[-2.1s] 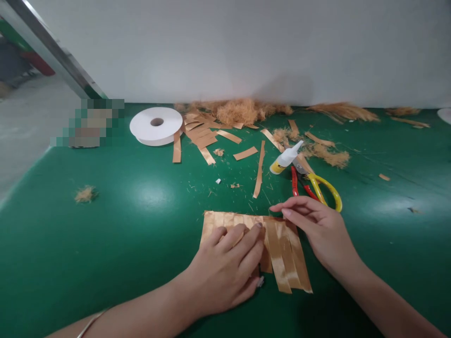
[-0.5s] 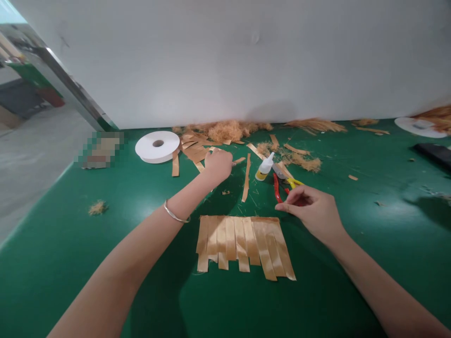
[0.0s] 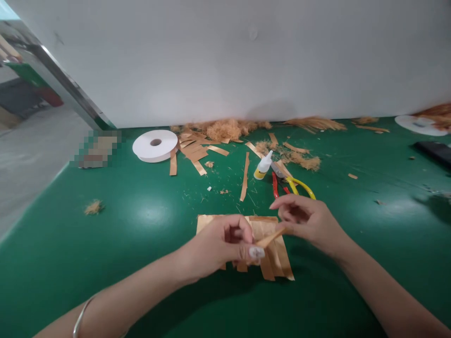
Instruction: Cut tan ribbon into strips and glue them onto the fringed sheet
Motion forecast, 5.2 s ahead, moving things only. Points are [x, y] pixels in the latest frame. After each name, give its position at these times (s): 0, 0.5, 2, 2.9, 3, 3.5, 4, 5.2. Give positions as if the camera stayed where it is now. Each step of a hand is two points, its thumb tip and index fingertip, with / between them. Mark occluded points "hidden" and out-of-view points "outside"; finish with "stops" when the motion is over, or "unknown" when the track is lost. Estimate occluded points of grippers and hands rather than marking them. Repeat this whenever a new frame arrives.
short tan ribbon strip: [268, 239] [275, 247] [272, 273] [269, 241] [264, 236] [256, 229] stops
left hand: [274, 256]/[249, 246] [277, 260]/[256, 254] [281, 285]/[255, 271] [269, 278]/[263, 275] [266, 273]/[262, 270] [262, 271]/[261, 258] [263, 273]/[260, 253] [260, 265]/[258, 246]
right hand: [273, 224]/[269, 210] [280, 257]/[266, 236] [282, 259]/[283, 265] [262, 220]/[263, 225] [257, 215]/[257, 220] [253, 217]/[250, 211] [253, 216]/[248, 211] [259, 209]/[254, 205]

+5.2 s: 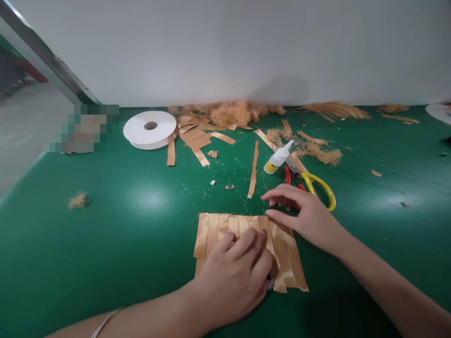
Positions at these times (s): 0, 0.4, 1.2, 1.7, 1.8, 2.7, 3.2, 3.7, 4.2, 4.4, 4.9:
short tan ribbon strip: [265, 231] [266, 232] [266, 232] [266, 232] [265, 231] [266, 240] stops
left hand: [272, 276]/[267, 252] [272, 276]/[267, 254] [272, 274]/[267, 255] [271, 272]/[266, 253] [271, 272]/[266, 253] [265, 265]/[261, 239] [266, 266]/[260, 243] [265, 271]/[260, 243] [280, 283]/[262, 240] [280, 281]/[264, 238] [280, 282]/[267, 236]
right hand: [271, 210]/[265, 204] [287, 231]/[272, 232] [280, 228]/[269, 228] [277, 230]/[268, 230] [277, 230]/[267, 231] [280, 234]/[266, 230] [287, 228]/[270, 224] [292, 223]/[278, 227] stops

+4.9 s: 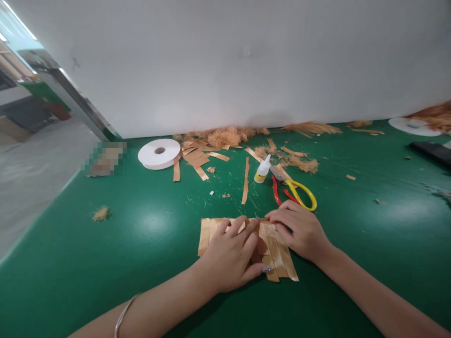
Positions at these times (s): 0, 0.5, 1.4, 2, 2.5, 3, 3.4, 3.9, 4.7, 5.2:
short tan ribbon strip: [219, 156] [219, 156] [214, 161] [262, 229] [274, 239] [276, 228] [273, 228] [273, 219] [280, 216] [276, 214]
left hand: [271, 269]/[260, 234] [270, 269]/[258, 236] [245, 259]/[237, 261] [257, 266]/[258, 267] [272, 272]/[284, 265] [257, 247]/[258, 233] [257, 249]/[258, 231] [275, 260]/[261, 250] [259, 242]/[251, 243] [257, 241]/[261, 240]
right hand: [277, 218]/[268, 223] [277, 218]/[269, 224] [208, 156]/[211, 153] [261, 218]/[262, 221] [265, 220]/[269, 220] [266, 213]/[267, 215] [263, 213]/[268, 215] [271, 206]/[277, 206] [275, 217]/[282, 215] [278, 216]/[273, 216]

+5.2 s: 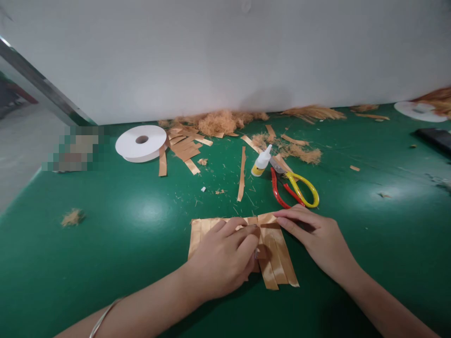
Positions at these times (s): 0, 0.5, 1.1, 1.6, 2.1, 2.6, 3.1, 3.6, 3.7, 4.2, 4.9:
short tan ribbon strip: [276, 217] [275, 218] [279, 218] [283, 218] [295, 216] [278, 218] [284, 219] [276, 215] [273, 218] [296, 215] [293, 215]
left hand: [254, 248]/[258, 245] [252, 250]/[253, 240] [252, 253]/[252, 242] [252, 253]/[253, 242] [253, 251]/[252, 242] [252, 254]/[251, 242] [251, 254]/[255, 235] [251, 252]/[252, 240] stops
right hand: [278, 218]/[271, 217] [277, 217]/[271, 219] [281, 216]/[276, 219] [285, 216]/[280, 219] [300, 216]/[293, 214] [281, 218]/[275, 218] [289, 218]/[283, 218] [284, 216]/[275, 217] [279, 216]/[270, 217] [302, 214]/[293, 217] [299, 214]/[288, 216]

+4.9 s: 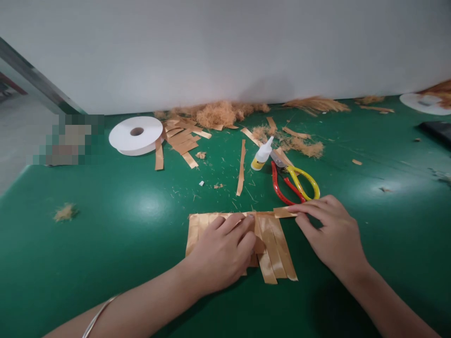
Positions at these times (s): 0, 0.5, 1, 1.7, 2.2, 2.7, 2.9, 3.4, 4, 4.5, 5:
short tan ribbon strip: [292, 210] [298, 208] [279, 247] [283, 258] [276, 242] [273, 234] [274, 231] [268, 231] stops
left hand: [250, 249]/[251, 237] [258, 251]/[263, 252] [276, 241]/[276, 239] [285, 261]/[283, 267] [271, 251]/[270, 267] [275, 272]/[268, 256] [274, 270]/[266, 255] [272, 271]/[266, 258] [274, 270]/[266, 260] [273, 271]/[265, 260] [282, 296]/[274, 260]
right hand: [299, 209]/[287, 211] [295, 211]/[299, 195] [290, 258]/[280, 254] [291, 263]/[287, 267] [273, 225]/[275, 233] [274, 221]/[273, 230] [276, 220]/[276, 228] [271, 223]/[270, 229] [273, 223]/[271, 228] [270, 224]/[271, 230] [270, 225]/[273, 232]

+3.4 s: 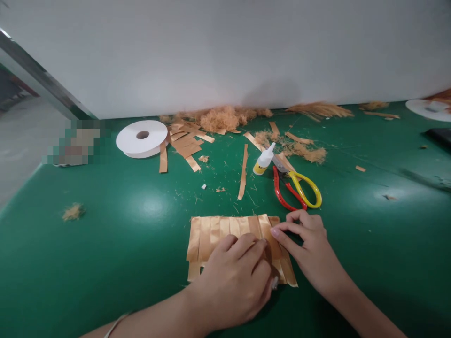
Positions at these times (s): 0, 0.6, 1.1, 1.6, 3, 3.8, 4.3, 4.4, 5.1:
left hand: [272, 276]/[267, 263] [274, 275]/[267, 265] [273, 276]/[266, 265] [282, 301]/[275, 265] [285, 293]/[273, 245] [274, 271]/[251, 255] [272, 267]/[252, 253] stops

